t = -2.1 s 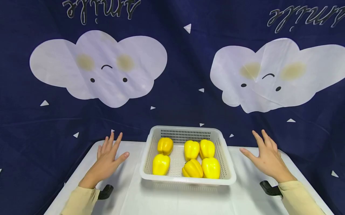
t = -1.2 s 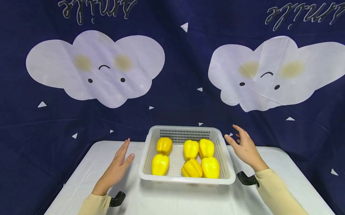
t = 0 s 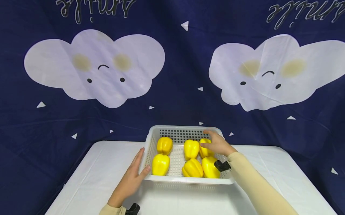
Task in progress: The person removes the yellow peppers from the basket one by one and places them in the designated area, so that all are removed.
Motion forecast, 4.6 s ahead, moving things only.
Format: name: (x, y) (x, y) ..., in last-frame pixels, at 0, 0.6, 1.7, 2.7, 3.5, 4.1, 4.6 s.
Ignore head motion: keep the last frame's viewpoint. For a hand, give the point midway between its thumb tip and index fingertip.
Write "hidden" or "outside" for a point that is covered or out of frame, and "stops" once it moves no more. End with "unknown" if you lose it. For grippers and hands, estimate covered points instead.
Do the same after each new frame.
yellow bell pepper: (206, 148) (205, 147) (204, 146) (203, 143) (206, 141) (211, 139) (216, 139)
right hand: (203, 138) (202, 145) (201, 146) (202, 142) (205, 140) (211, 138) (217, 137)

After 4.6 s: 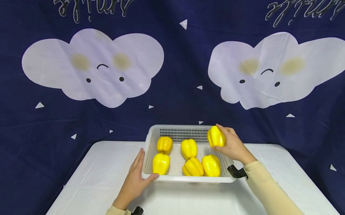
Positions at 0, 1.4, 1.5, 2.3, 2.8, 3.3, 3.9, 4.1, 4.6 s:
yellow bell pepper: (216, 137) (236, 136) (237, 137) (239, 143) (237, 148) stops
right hand: (216, 136) (236, 135) (238, 136) (239, 143) (236, 148) (236, 151) (236, 150) (238, 145) (231, 134)

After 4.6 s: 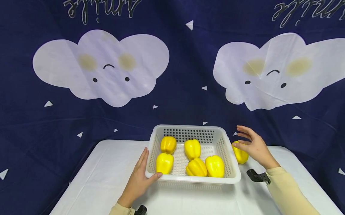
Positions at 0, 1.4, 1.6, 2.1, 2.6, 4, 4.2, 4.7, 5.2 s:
yellow bell pepper: (192, 149) (192, 149) (192, 149) (192, 148) (192, 149) (190, 146) (191, 144) (193, 140) (199, 139)
right hand: (236, 135) (199, 138) (196, 141) (192, 146) (191, 148) (190, 145) (190, 143) (193, 140) (200, 138)

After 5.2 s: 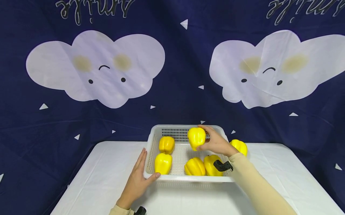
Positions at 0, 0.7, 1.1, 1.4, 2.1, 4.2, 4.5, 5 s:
yellow bell pepper: (197, 139) (209, 138) (217, 136) (223, 136) (236, 138) (258, 146) (259, 147) (259, 150)
right hand: (198, 137) (210, 136) (219, 135) (224, 135) (238, 137) (260, 145) (262, 147) (262, 151)

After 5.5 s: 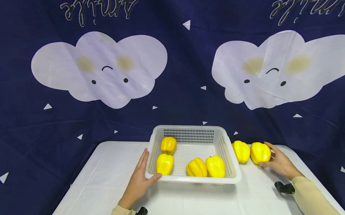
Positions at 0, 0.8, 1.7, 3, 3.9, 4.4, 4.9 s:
right hand: (263, 154) (263, 153) (263, 144) (221, 131) (194, 130) (184, 133) (178, 134)

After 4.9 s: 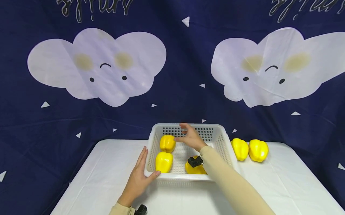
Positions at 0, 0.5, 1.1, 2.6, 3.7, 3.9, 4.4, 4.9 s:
darker yellow bell pepper: (168, 143) (168, 143) (167, 143) (166, 142) (175, 138) (176, 137) (183, 138) (194, 139)
right hand: (177, 132) (172, 136) (168, 141) (166, 142) (175, 137) (176, 137) (183, 138) (195, 139)

